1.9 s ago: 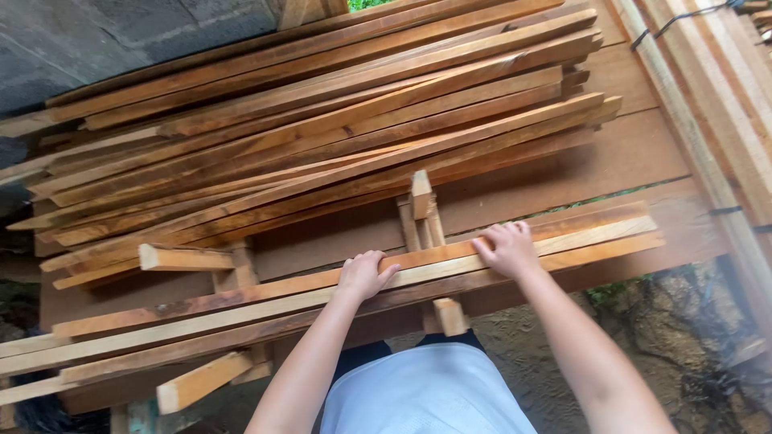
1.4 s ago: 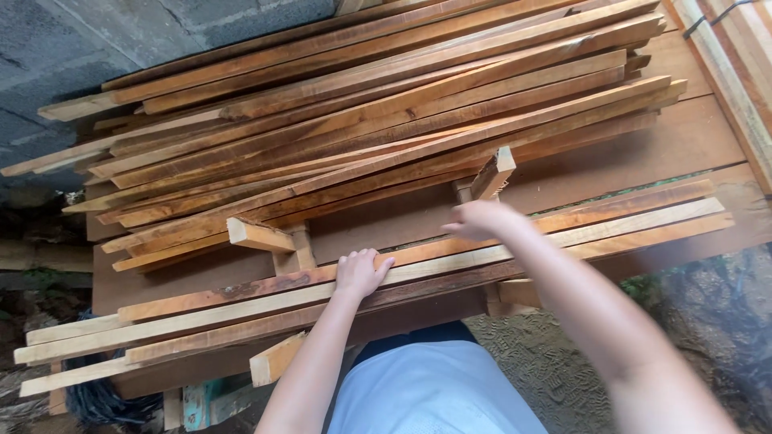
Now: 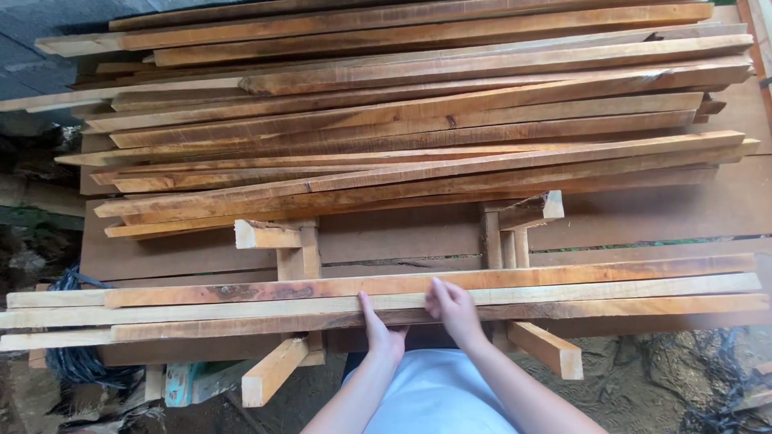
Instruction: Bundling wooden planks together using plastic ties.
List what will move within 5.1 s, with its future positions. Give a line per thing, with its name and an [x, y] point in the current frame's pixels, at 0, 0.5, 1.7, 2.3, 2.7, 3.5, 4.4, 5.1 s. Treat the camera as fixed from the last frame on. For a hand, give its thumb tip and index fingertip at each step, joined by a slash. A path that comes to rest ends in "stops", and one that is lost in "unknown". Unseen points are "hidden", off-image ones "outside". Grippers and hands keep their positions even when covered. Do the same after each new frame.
bundle of long wooden planks: [392, 301] [393, 293] [397, 260] [370, 260] [351, 270] [328, 273] [337, 263] [333, 265]
left hand: [356, 297]/[374, 305] [333, 292]/[345, 297] [311, 263]/[329, 280] [329, 290]/[350, 290] [245, 359]/[257, 351] [165, 283]/[209, 294] [163, 284]/[213, 286] [152, 284]/[200, 284]
right hand: [436, 282]/[429, 300] [480, 282]/[465, 291] [347, 242]/[392, 241] [329, 261]/[328, 257] [231, 311]/[220, 273] [182, 278]/[235, 270] [186, 278]/[240, 267] [189, 284]/[242, 265]

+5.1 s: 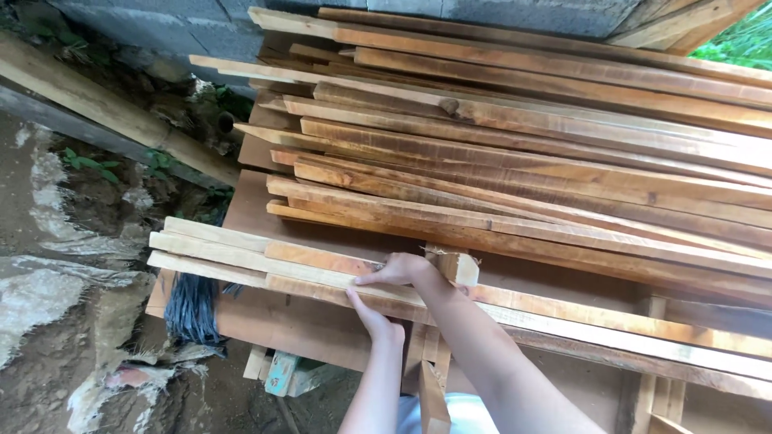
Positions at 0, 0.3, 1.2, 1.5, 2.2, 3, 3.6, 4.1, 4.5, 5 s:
bundle of long wooden planks: [531, 323] [532, 324] [535, 327] [530, 328] [538, 329] [542, 324] [542, 324] [540, 322] [541, 318] [546, 320]
left hand: [341, 279]/[360, 285] [345, 280]/[358, 293] [332, 302]/[358, 296] [344, 291]/[314, 303] [483, 345]/[500, 287] [491, 344]/[501, 297] [368, 283]/[365, 302] [317, 277]/[332, 299] [312, 276]/[324, 282] [324, 277]/[332, 279]
right hand: [356, 284]/[387, 275] [354, 285]/[385, 274] [356, 290]/[388, 283] [372, 292]/[373, 276] [548, 319]/[515, 318] [527, 321]/[508, 335] [373, 303]/[390, 263] [340, 277]/[362, 267] [335, 273]/[355, 268] [332, 277]/[346, 266]

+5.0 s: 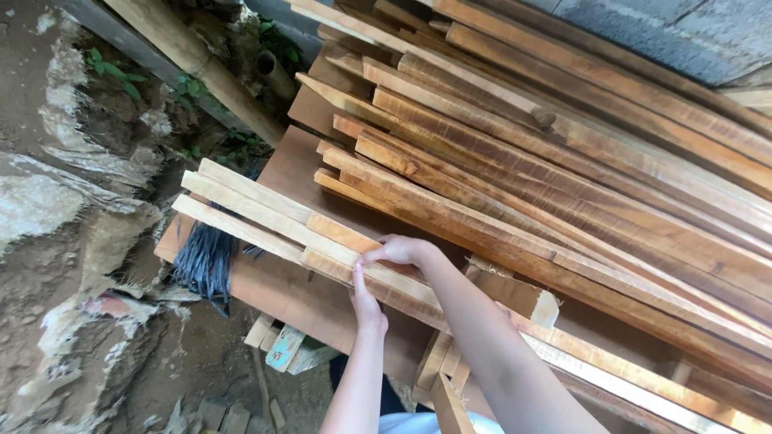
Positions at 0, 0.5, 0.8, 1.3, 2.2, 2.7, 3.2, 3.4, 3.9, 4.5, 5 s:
bundle of long wooden planks: [555, 359] [541, 348] [530, 332] [554, 353] stops
black plastic tie strip: hidden hidden hidden [209, 249] [249, 270] [249, 284] [305, 283] [335, 267] [401, 239] [424, 285] [384, 309]
left hand: [359, 263]/[359, 265] [350, 269]/[342, 282] [312, 267]/[307, 263] [213, 242]/[200, 235] [243, 250]/[242, 250] [252, 282]/[269, 284] [283, 294]/[306, 288] [306, 275]/[326, 271] [359, 285]/[375, 272] [366, 285]/[372, 275] [377, 311]/[381, 298]
right hand: [365, 265]/[376, 255] [350, 254]/[369, 238] [348, 249]/[367, 233] [205, 269]/[210, 255] [251, 279]/[256, 282] [245, 278]/[264, 271] [295, 285]/[291, 297] [348, 274]/[339, 272] [410, 248]/[403, 245] [393, 241]/[406, 261] [420, 287]/[420, 262]

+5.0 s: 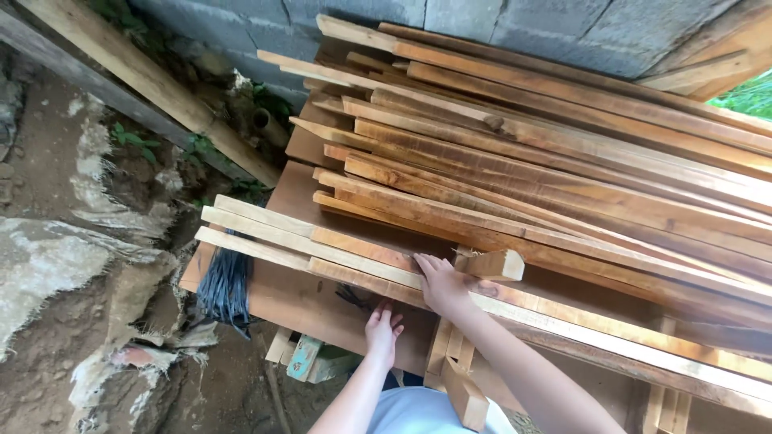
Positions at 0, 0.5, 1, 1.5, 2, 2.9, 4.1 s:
black plastic tie strip: [392, 304] [410, 297] [415, 286] [420, 254] [414, 251] [418, 256] [417, 259]
left hand: [386, 309]/[389, 299] [397, 318]/[393, 309] [407, 314]/[384, 284] [428, 266]/[396, 240] [430, 245]/[425, 246] [431, 235]/[414, 200] [419, 257]/[417, 259]
right hand: [421, 276]/[417, 254] [427, 259]/[423, 255] [439, 265]/[432, 258] [431, 231]/[434, 244] [423, 255]/[420, 235] [419, 256]/[414, 255] [420, 246]/[419, 248]

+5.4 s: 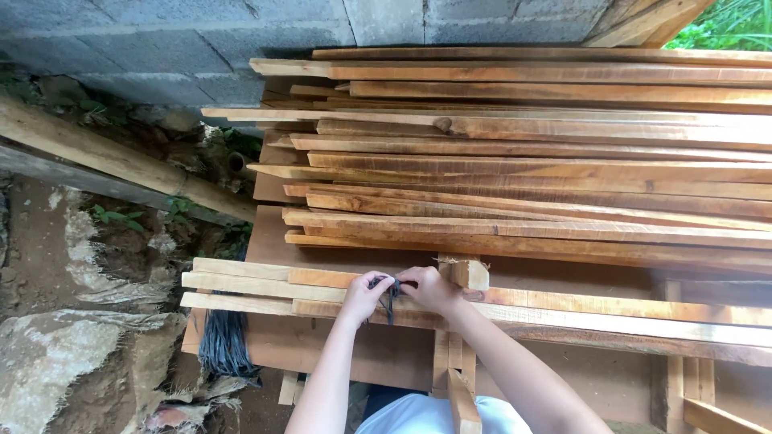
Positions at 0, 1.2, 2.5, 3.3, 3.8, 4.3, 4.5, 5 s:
left hand: [393, 282]/[393, 280] [377, 282]/[403, 315] [391, 311]/[395, 319] [390, 277]/[397, 285] [395, 307]/[404, 308] [396, 307]/[399, 329] [398, 295]/[391, 315] [410, 302]/[403, 320]
right hand: [401, 287]/[397, 283] [399, 263]/[400, 277] [397, 261]/[393, 269] [400, 261]/[396, 268] [397, 255]/[392, 266] [398, 258]/[391, 264] [397, 264]/[395, 270] [395, 263]/[397, 270]

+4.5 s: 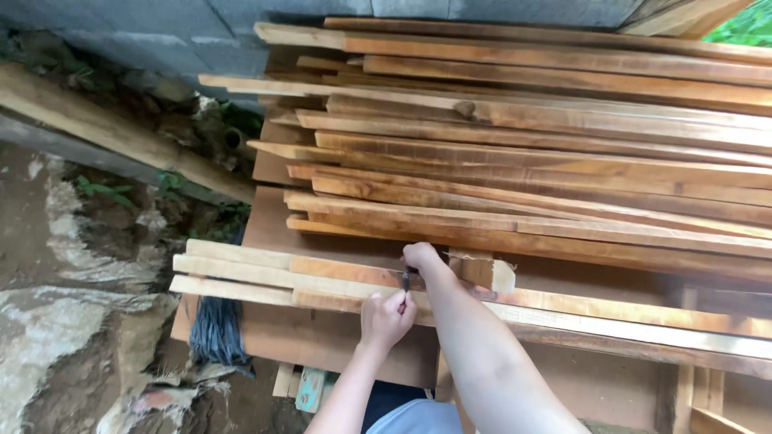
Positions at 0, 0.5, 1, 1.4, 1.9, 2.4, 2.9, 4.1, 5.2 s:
left hand: [410, 293]/[401, 314] [423, 301]/[414, 320] [406, 310]/[411, 327] [406, 313]/[406, 331] [407, 317]/[408, 334] [406, 317]/[408, 332] [382, 287]/[384, 296] [416, 235]/[412, 237] [402, 265]/[405, 269]
right hand: [406, 257]/[402, 263] [404, 257]/[404, 263] [409, 253]/[412, 263] [410, 244]/[414, 257] [414, 271]/[417, 284] [410, 266]/[408, 271] [403, 263]/[405, 262] [406, 265]/[404, 268] [408, 262]/[408, 267]

